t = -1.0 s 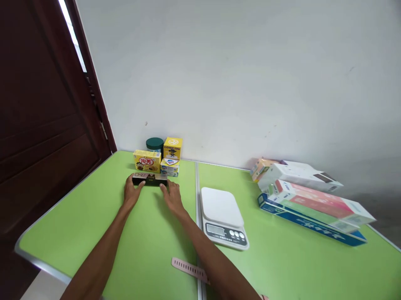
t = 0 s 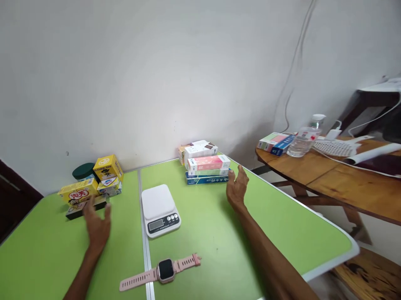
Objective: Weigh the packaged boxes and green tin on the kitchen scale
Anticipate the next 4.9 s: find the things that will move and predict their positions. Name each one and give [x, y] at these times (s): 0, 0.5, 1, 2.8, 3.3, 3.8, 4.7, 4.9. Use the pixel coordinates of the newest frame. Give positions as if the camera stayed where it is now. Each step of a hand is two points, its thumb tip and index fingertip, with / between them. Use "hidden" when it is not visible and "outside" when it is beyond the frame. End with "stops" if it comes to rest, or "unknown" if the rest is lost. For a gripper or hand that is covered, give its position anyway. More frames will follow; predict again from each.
pink and white toothpaste box: [208, 163] [209, 162] [174, 173] [85, 205] [84, 202] [83, 203] [89, 202] [89, 202]
left hand: [109, 204]/[95, 196] [199, 168]/[192, 166] [161, 185]/[156, 181] [74, 214]/[64, 211] [73, 208]/[64, 206] [70, 211]/[57, 211] [186, 174]/[175, 166] [199, 168]/[189, 163]
right hand: [231, 170]/[236, 164] [226, 168]/[227, 161] [194, 181]/[192, 171] [100, 204]/[105, 195] unknown

